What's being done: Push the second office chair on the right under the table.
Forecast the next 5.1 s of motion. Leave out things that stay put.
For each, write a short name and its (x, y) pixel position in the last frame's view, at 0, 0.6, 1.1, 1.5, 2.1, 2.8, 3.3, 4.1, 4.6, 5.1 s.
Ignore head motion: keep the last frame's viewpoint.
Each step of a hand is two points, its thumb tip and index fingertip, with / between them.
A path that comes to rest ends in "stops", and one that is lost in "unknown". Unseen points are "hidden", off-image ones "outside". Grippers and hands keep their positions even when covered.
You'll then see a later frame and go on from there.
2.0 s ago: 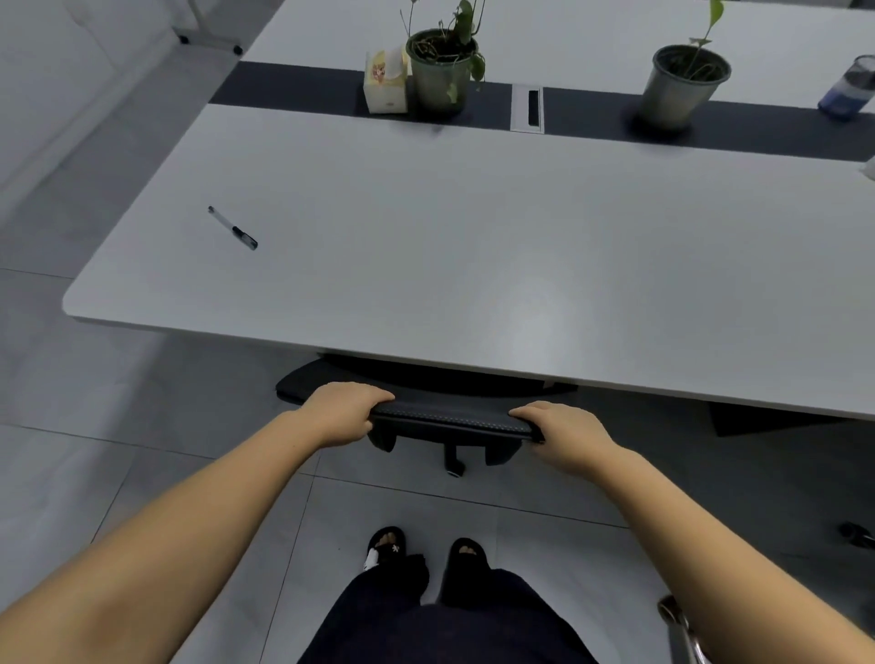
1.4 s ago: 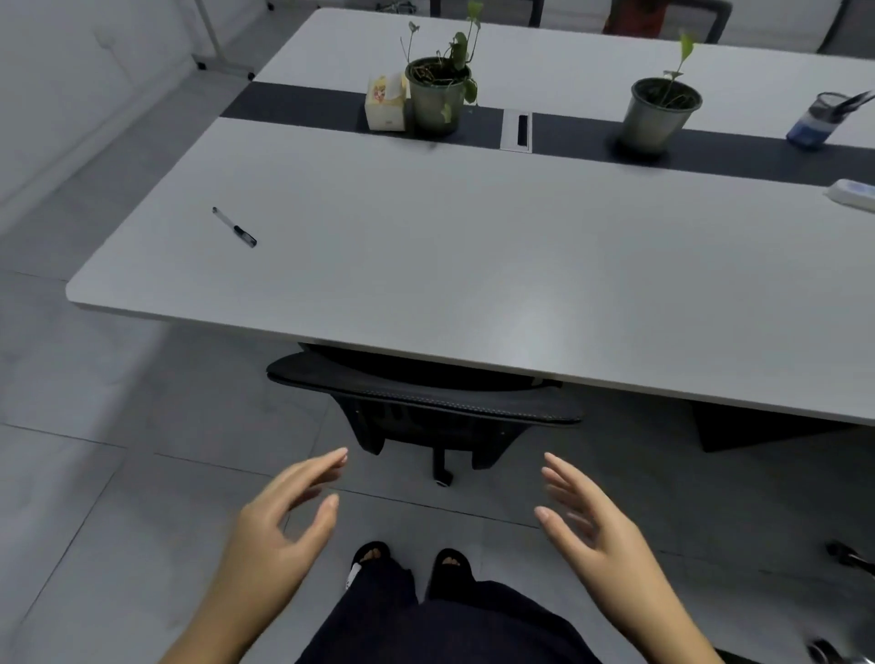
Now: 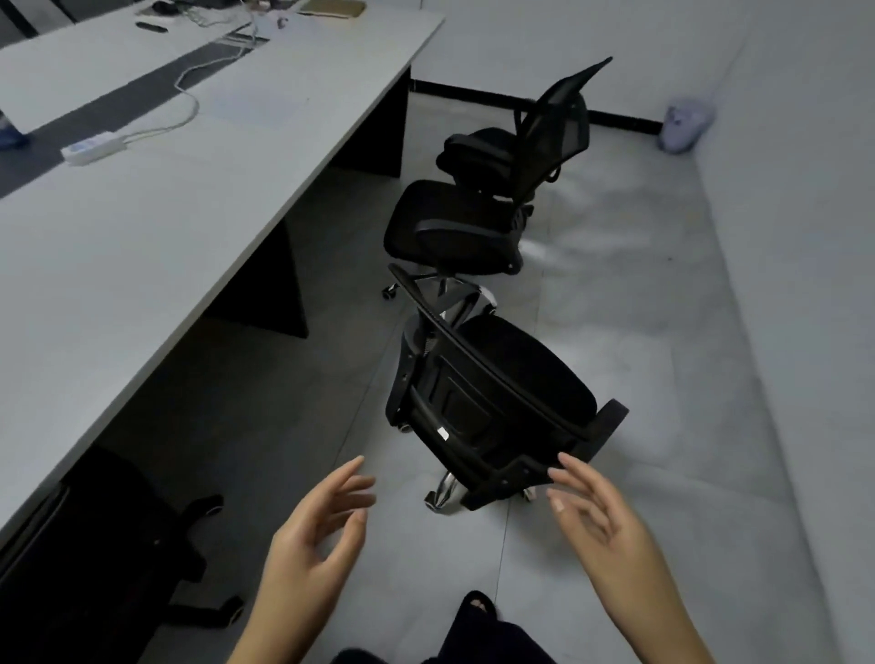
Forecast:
black mesh office chair: (499, 400) (499, 400) (487, 398) (473, 390) (412, 379) (343, 386) (303, 382) (275, 397) (268, 386) (265, 359)
left hand: (369, 512)/(377, 465) (431, 329)/(454, 305) (396, 324)/(418, 323) (418, 350)/(428, 358) (415, 390)/(425, 377) (354, 338)/(359, 341) (273, 324)/(278, 323) (202, 312)/(206, 310) (223, 287)/(192, 264) (284, 274)/(250, 228)
right hand: (549, 506)/(550, 461) (506, 373)/(525, 343) (489, 419)/(494, 388) (550, 414)/(529, 381) (507, 304)/(491, 310) (404, 259)/(399, 266) (323, 246)/(318, 252) (267, 234)/(257, 247) (271, 221)/(240, 214) (374, 194)/(357, 171)

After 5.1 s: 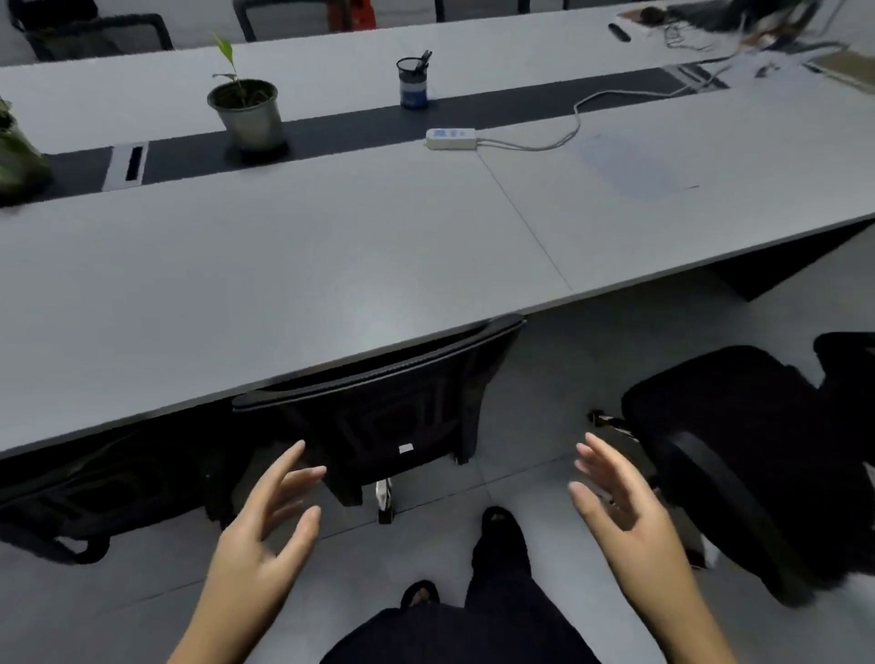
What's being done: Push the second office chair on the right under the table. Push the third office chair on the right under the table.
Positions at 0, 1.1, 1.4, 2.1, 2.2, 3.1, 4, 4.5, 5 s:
black mesh office chair: (749, 459) (749, 459) (749, 459) (749, 459) (749, 459) (786, 453) (697, 349) (697, 312) (713, 303)
left hand: (325, 507)/(316, 447) outside outside outside outside outside (795, 344)/(790, 330) (753, 290)/(748, 277) (736, 294)/(736, 282)
right hand: (569, 490)/(579, 433) outside outside outside outside outside outside/(855, 323) (842, 264)/(803, 264) (828, 263)/(790, 263)

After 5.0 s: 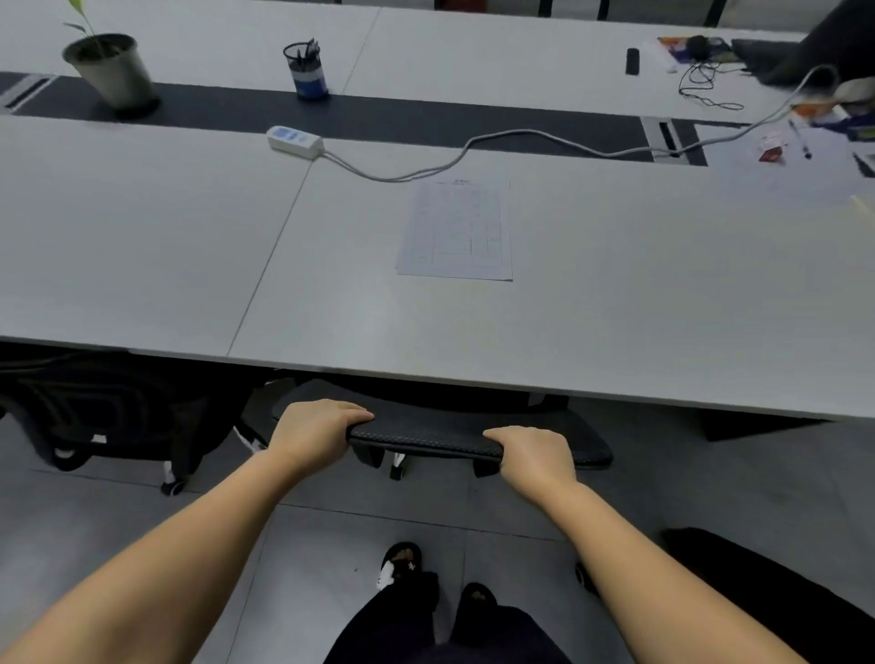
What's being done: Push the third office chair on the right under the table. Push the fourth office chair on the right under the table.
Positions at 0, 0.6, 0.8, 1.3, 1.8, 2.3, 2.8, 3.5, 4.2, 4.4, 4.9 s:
black mesh office chair: (437, 427) (539, 484) stops
black mesh office chair: (772, 596) (772, 596) (772, 596) (772, 596) (772, 596) (772, 596) (772, 596) outside outside outside outside
left hand: (347, 430)/(374, 416) (390, 500)/(411, 442) (431, 586)/(451, 520) outside outside unknown
right hand: (514, 448)/(482, 424) (547, 536)/(551, 478) (616, 632)/(624, 579) outside outside unknown

